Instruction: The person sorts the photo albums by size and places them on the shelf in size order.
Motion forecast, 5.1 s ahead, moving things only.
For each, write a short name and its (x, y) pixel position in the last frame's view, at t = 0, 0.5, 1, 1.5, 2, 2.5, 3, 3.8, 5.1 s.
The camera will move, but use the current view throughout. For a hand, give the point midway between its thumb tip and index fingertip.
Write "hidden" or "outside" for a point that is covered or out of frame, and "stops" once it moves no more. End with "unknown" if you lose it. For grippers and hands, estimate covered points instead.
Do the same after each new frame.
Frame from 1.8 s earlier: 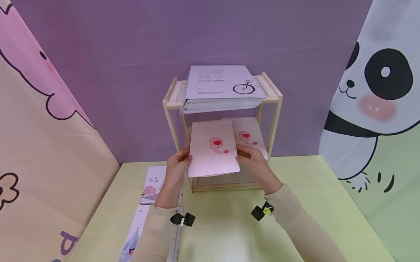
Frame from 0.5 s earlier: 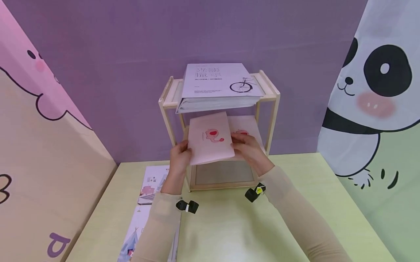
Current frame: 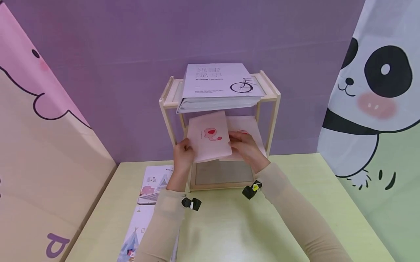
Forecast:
left hand: (182, 150) (189, 146) (189, 145) (190, 144) (191, 143) (192, 143) (192, 143) (193, 146) (184, 169)
right hand: (221, 138) (221, 138) (220, 139) (220, 140) (221, 140) (221, 140) (222, 139) (222, 139) (228, 154)

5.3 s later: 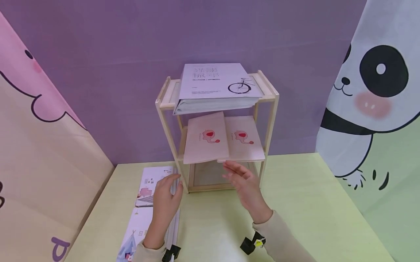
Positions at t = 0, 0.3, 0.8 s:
left hand: (176, 178) (167, 191) (155, 207)
right hand: (220, 167) (207, 187) (196, 208)

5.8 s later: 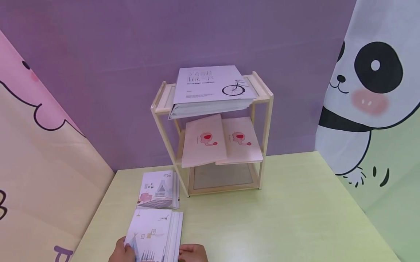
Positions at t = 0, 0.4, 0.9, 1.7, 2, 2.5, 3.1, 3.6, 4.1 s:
small albums with blue tent cover: (153, 239) (155, 236) (160, 234) (174, 229) (181, 225) (193, 221) (201, 213) (204, 211) (208, 208)
left hand: (123, 240) (125, 236) (131, 234) (146, 230) (153, 225) (165, 220) (173, 214) (177, 213) (181, 210)
right hand: (173, 248) (176, 245) (180, 243) (193, 236) (200, 233) (212, 226) (218, 219) (221, 215) (225, 214)

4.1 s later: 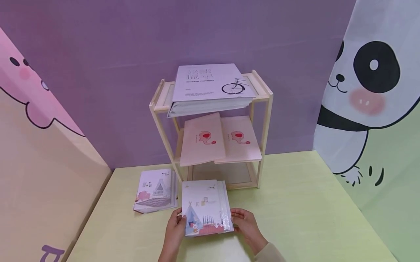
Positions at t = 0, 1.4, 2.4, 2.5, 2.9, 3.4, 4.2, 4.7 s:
small albums with blue tent cover: (206, 207) (210, 189) (208, 180) (208, 179) (208, 177) stops
left hand: (180, 209) (184, 193) (183, 183) (183, 182) (183, 178) (185, 178) (186, 173) (187, 174)
right hand: (223, 213) (226, 195) (222, 184) (221, 183) (220, 180) stops

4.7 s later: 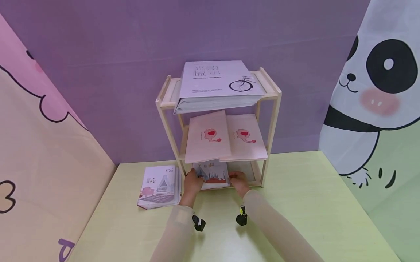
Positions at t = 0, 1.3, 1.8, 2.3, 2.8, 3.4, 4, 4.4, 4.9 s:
left hand: (191, 171) (192, 175) (193, 177) (194, 183) (192, 186) (184, 191) (178, 193) (169, 193) (158, 193)
right hand: (222, 176) (222, 179) (221, 179) (221, 182) (219, 185) (217, 193) (207, 199) (200, 199) (194, 201)

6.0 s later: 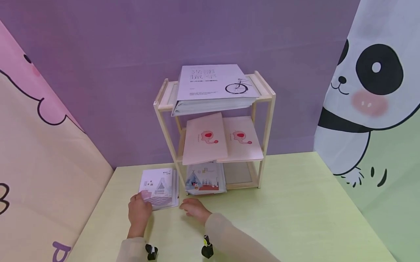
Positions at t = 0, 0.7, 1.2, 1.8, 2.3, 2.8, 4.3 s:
small albums with gray tent and pink sofa cover: (159, 188) (159, 188) (159, 188) (161, 189) (161, 192) (162, 197) (164, 220)
left hand: (139, 197) (137, 197) (137, 196) (139, 195) (140, 199) (140, 202) (141, 226)
right hand: (177, 203) (171, 203) (169, 202) (176, 203) (173, 207) (172, 212) (178, 238)

